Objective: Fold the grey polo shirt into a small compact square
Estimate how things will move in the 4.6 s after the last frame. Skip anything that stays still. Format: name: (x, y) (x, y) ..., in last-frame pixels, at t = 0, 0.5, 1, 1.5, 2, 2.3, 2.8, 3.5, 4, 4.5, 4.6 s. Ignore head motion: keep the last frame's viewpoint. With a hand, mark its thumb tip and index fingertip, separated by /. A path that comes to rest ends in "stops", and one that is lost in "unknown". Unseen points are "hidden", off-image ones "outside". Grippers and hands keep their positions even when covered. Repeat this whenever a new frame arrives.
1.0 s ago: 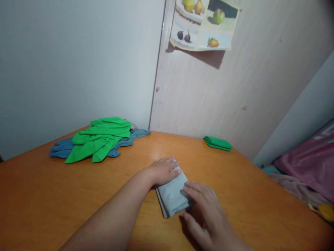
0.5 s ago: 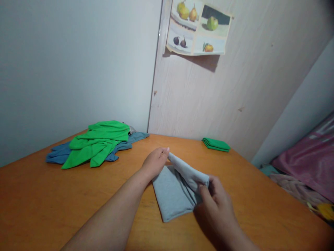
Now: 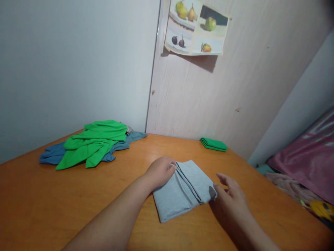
left hand: (176, 168)/(176, 167) (178, 181)/(179, 177) (177, 181)/(178, 179) unknown
right hand: (216, 184)/(216, 176) (193, 175)/(191, 176) (186, 175)/(188, 176) (198, 169)/(198, 172) (192, 174)/(189, 175) (189, 165)/(190, 170) (186, 171)/(181, 165) (181, 177)/(180, 164) (188, 172)/(183, 165) (184, 180)/(180, 168) (183, 183)/(180, 169)

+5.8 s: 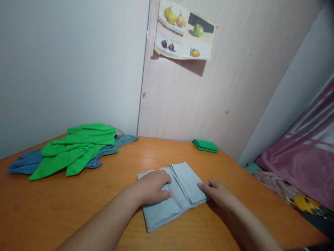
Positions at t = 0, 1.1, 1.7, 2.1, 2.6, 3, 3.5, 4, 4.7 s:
grey polo shirt: (174, 194) (162, 192) (159, 192) (159, 192) (166, 183) (172, 182) stops
left hand: (171, 196)/(171, 186) (163, 175)/(167, 171) (149, 154)/(148, 161) (153, 168)/(149, 170) (148, 174)/(148, 172) (168, 191)/(170, 179) (161, 185)/(166, 183) (161, 194)/(165, 189) (170, 182)/(163, 186)
right hand: (199, 184)/(207, 192) (174, 204)/(168, 186) (161, 228)/(147, 220) (150, 236)/(148, 225) (190, 205)/(183, 200) (197, 197)/(194, 198) (190, 209)/(183, 205) (191, 207)/(183, 207) (191, 197)/(189, 199)

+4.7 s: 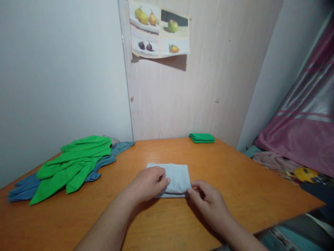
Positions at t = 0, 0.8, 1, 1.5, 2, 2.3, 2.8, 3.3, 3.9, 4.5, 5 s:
left hand: (169, 180)/(163, 185) (163, 171)/(161, 175) (165, 167)/(166, 165) (168, 178)/(167, 167) (168, 179)/(166, 169) (168, 178)/(165, 168) (164, 178)/(163, 167) (150, 171)/(151, 168) (163, 169)/(164, 164) (175, 202)/(181, 176) (171, 192)/(181, 180)
right hand: (191, 191)/(190, 192) (194, 181)/(194, 189) (187, 170)/(183, 169) (171, 177)/(173, 166) (170, 179)/(173, 168) (170, 178)/(172, 168) (161, 176)/(163, 167) (158, 184)/(164, 168) (174, 161)/(172, 158) (178, 162)/(180, 168) (177, 166)/(182, 168)

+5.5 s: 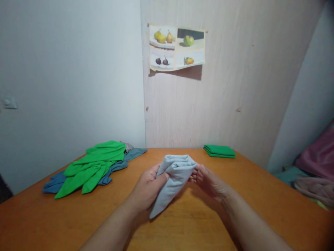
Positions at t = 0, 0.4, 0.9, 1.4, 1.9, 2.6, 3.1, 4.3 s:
grey polo shirt: (171, 182) (176, 189) (174, 189) (166, 188) (169, 191) (169, 191) (169, 193) (166, 193)
left hand: (173, 176)/(177, 167) (168, 171)/(169, 162) (170, 174)/(163, 170) (162, 172)/(156, 169) (166, 179)/(158, 174) (165, 176)/(158, 173) (167, 178)/(159, 174) (164, 173)/(160, 161)
right hand: (199, 166)/(184, 164) (188, 176)/(182, 166) (184, 177)/(180, 166) (187, 186)/(186, 161) (187, 196)/(185, 178) (186, 189)/(193, 185) (187, 191)/(190, 178) (186, 183)/(192, 181)

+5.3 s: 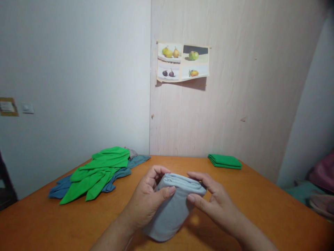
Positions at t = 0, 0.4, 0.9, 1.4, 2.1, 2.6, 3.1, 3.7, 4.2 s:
grey polo shirt: (174, 206) (176, 209) (175, 208) (181, 213) (182, 214) (182, 215) (181, 209) (193, 194) (191, 200)
left hand: (175, 189)/(168, 176) (180, 195)/(173, 180) (182, 197)/(180, 187) (184, 204)/(185, 196) (182, 208)/(187, 195) (181, 208)/(188, 197) (188, 209)/(185, 191) (180, 203)/(179, 190) (172, 182)/(168, 182)
right hand: (190, 198)/(188, 178) (188, 203)/(185, 185) (191, 199)/(189, 183) (189, 207)/(193, 193) (189, 208)/(191, 196) (191, 207)/(190, 196) (192, 198)/(190, 188) (210, 172)/(207, 171) (204, 173)/(204, 179)

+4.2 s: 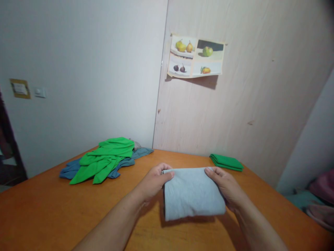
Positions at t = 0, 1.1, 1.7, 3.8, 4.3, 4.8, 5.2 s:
grey polo shirt: (193, 193) (188, 203) (185, 202) stops
left hand: (177, 174)/(172, 175) (188, 194)/(189, 182) (185, 209)/(184, 189) unknown
right hand: (207, 170)/(207, 176) (188, 186)/(186, 179) (185, 192)/(187, 182) (185, 190)/(187, 179) (185, 191)/(187, 181) stops

